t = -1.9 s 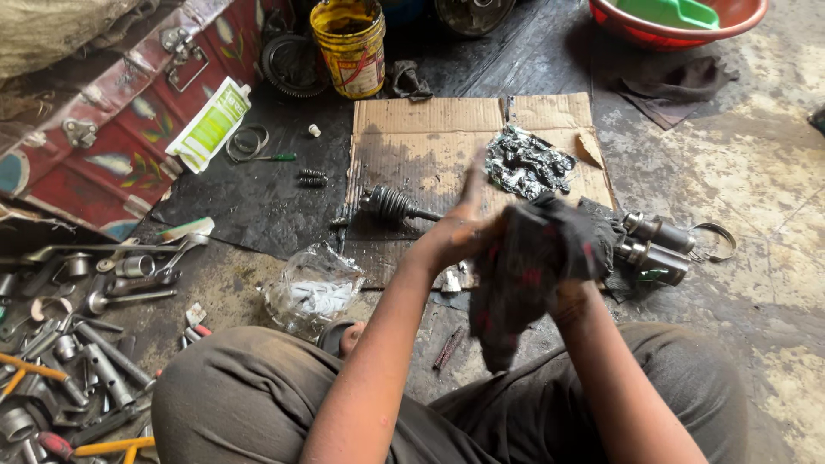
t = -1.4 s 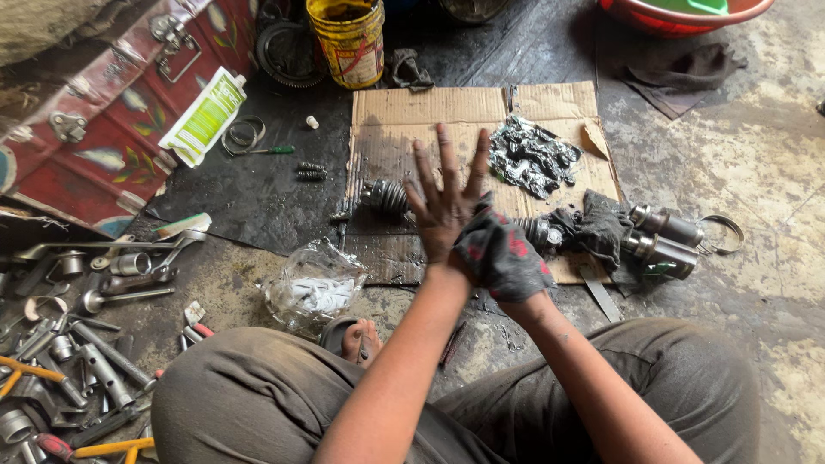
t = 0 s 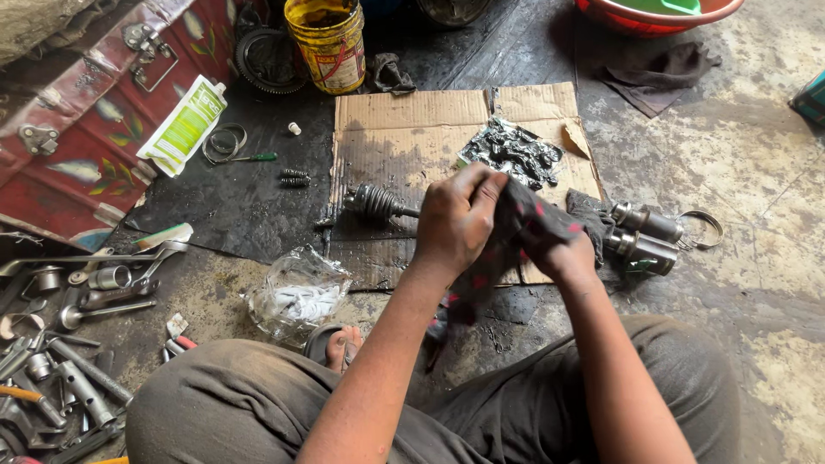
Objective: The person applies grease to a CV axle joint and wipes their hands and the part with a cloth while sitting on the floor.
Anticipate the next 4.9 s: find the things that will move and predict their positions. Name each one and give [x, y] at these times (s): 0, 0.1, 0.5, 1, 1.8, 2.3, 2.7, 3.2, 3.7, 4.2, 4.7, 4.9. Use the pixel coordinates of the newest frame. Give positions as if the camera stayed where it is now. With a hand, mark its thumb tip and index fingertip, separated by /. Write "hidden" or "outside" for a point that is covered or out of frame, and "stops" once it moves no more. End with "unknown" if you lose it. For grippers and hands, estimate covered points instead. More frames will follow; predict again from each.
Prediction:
dark grey cloth with red spots: [516, 235] [512, 227] [460, 263] [564, 248] [565, 292] [544, 249] [558, 237] [587, 266] [594, 238] [544, 248] [587, 248] [606, 235]
left hand: [499, 177]/[494, 191] [486, 165]/[486, 184] [610, 251]/[617, 256] [510, 194]/[547, 158] [590, 297]/[575, 182] [468, 178]/[452, 121] [462, 179]/[441, 128] [597, 307]/[601, 204] [603, 292]/[609, 210] [530, 256]/[537, 234] [537, 279]/[531, 264] [565, 287]/[539, 273]
right hand: [514, 226]/[521, 209] [505, 237]/[507, 222] [493, 251]/[480, 255] [550, 208]/[527, 208] [530, 239]/[507, 236] [538, 198]/[521, 208] [536, 213]/[531, 201] [560, 212]/[542, 203] [600, 177]/[557, 170] [511, 232]/[505, 224] [559, 182]/[548, 194] [614, 172]/[597, 182]

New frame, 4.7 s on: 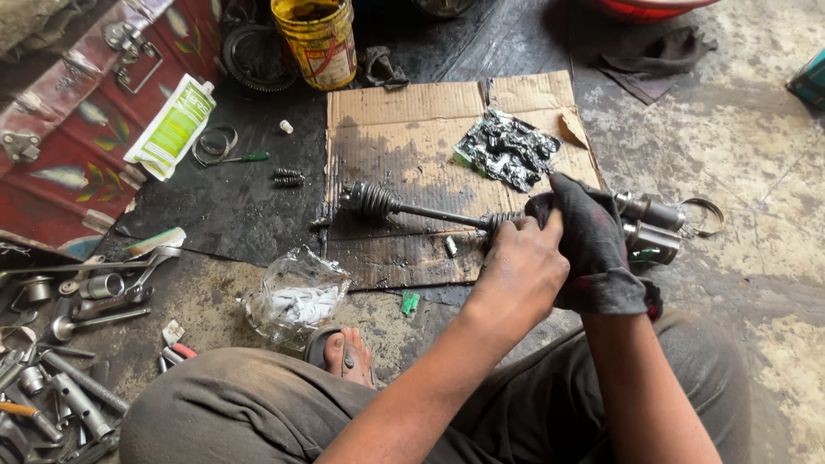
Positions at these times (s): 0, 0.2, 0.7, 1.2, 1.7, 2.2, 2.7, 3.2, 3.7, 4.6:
dark grey cloth with red spots: [590, 247] [610, 234] [581, 250] [598, 277] [561, 241] [555, 265] [564, 251] [566, 235] [583, 243] [629, 222]
left hand: [539, 280]/[534, 264] [568, 288]/[541, 274] [532, 268]/[540, 257] [597, 288]/[572, 297] [391, 167]/[435, 130] [481, 180]/[477, 146] [449, 181]/[517, 157] [587, 252]/[554, 171] [612, 288]/[565, 152] [549, 228]/[558, 187]
right hand: [560, 179]/[550, 192] [617, 168]/[600, 178] [587, 196]/[575, 199] [565, 217]/[554, 212] [515, 206]/[519, 191] [517, 222]/[520, 201] [566, 204]/[561, 180] [552, 207]/[537, 181] [620, 260]/[540, 169] [561, 205]/[561, 177]

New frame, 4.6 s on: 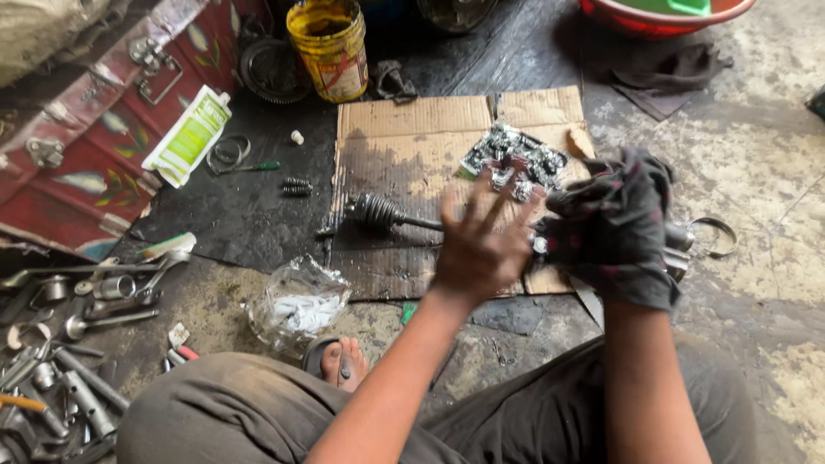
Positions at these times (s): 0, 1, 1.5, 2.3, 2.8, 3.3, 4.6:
dark grey cloth with red spots: [616, 229] [566, 230] [499, 277] [575, 258] [493, 286] [500, 272] [516, 283]
left hand: [536, 233]/[545, 193] [472, 240]/[493, 179] [484, 320]/[492, 266] [577, 286]/[588, 252] [457, 185]/[423, 138] [474, 201]/[460, 149] [506, 230]/[525, 189]
right hand: [548, 211]/[550, 183] [575, 170]/[554, 177] [470, 275]/[473, 269] [506, 238]/[505, 215] [467, 226]/[458, 228] [497, 205]/[466, 201] [502, 221]/[517, 200]

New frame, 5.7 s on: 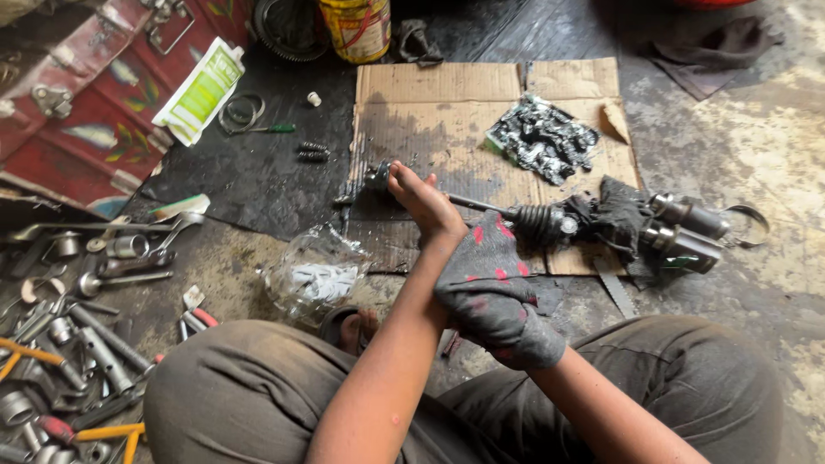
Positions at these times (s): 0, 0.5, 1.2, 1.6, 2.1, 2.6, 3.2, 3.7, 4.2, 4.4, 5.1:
dark grey cloth with red spots: [496, 294] [507, 274] [526, 283] [557, 206] [519, 290] [534, 232] [544, 215] [627, 215] [568, 271] [612, 234] [606, 222]
left hand: [394, 166]/[396, 163] [387, 153]/[411, 141] [466, 146]/[455, 130] [520, 169]/[504, 126] [490, 143]/[438, 97] [483, 173]/[475, 98] [701, 285]/[676, 162] [454, 159]/[517, 133] [566, 234]/[535, 137] [562, 221]/[531, 129] [561, 162]/[563, 173]
right hand: [482, 305]/[469, 289] [474, 292]/[461, 264] [492, 290]/[484, 252] [506, 201]/[503, 164] [456, 276]/[445, 227] [500, 219]/[478, 214] [578, 197]/[584, 177] [602, 181]/[620, 153] [518, 243]/[509, 242] [547, 232]/[552, 187] [595, 185]/[576, 189]

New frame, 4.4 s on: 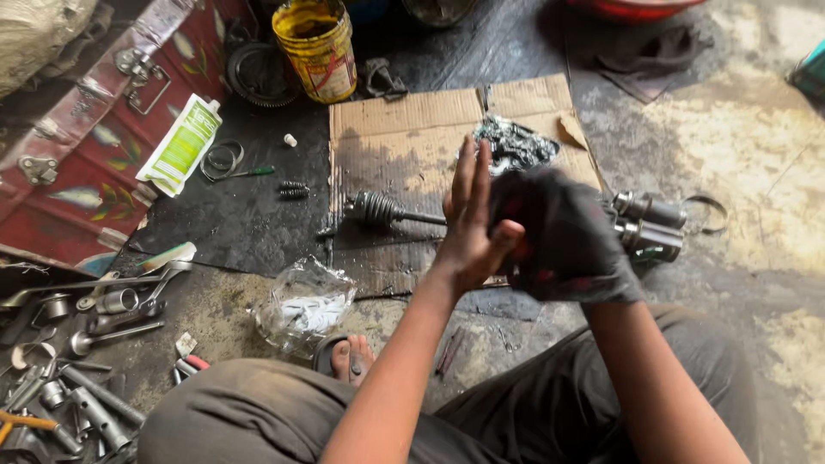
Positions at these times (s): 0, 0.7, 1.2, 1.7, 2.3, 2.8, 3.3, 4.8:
dark grey cloth with red spots: [565, 236] [564, 224] [525, 250] [472, 239] [429, 293] [500, 241] [624, 237] [477, 195]
left hand: [517, 229]/[481, 147] [511, 175]/[515, 185] [514, 187]/[550, 202] [524, 226]/[522, 221] [386, 180]/[391, 181] [510, 197]/[516, 211] [457, 224]/[452, 214] [463, 135]/[477, 137]
right hand: [507, 241]/[505, 198] [553, 190]/[536, 195] [648, 161]/[553, 125] [548, 186]/[476, 182] [483, 237]/[417, 226] [515, 178]/[493, 183] [643, 196]/[674, 203] [511, 180]/[508, 196]

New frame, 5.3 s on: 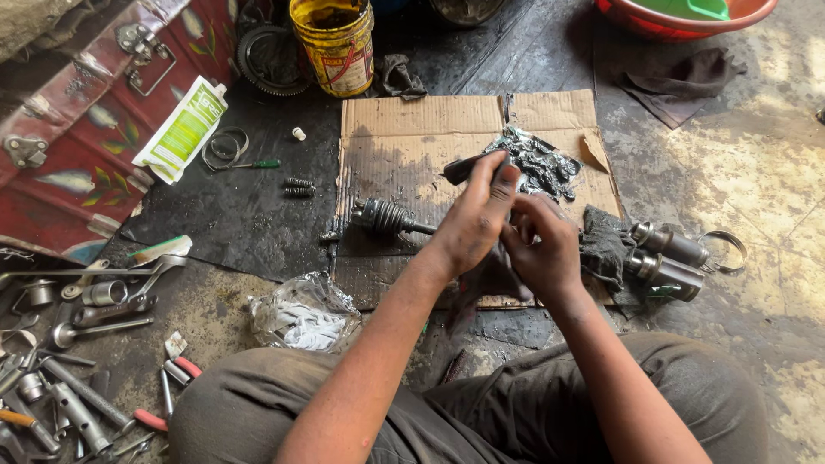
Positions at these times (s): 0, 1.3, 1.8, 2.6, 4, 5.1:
dark grey cloth with red spots: [490, 264] [485, 236] [635, 231] [632, 213] [537, 222] [539, 236]
CV axle shaft with rubber boots: [432, 231] [432, 231] [432, 231] [503, 154] [566, 157] [559, 138]
left hand: [508, 169]/[501, 152] [553, 290]/[580, 283] [453, 235]/[475, 224] [484, 203]/[479, 214] [468, 212]/[462, 195] [580, 191]/[564, 138]
right hand: [505, 224]/[507, 201] [491, 236]/[490, 222] [637, 178]/[639, 165] [597, 187]/[604, 174] [509, 212]/[521, 205] [504, 211]/[516, 181]

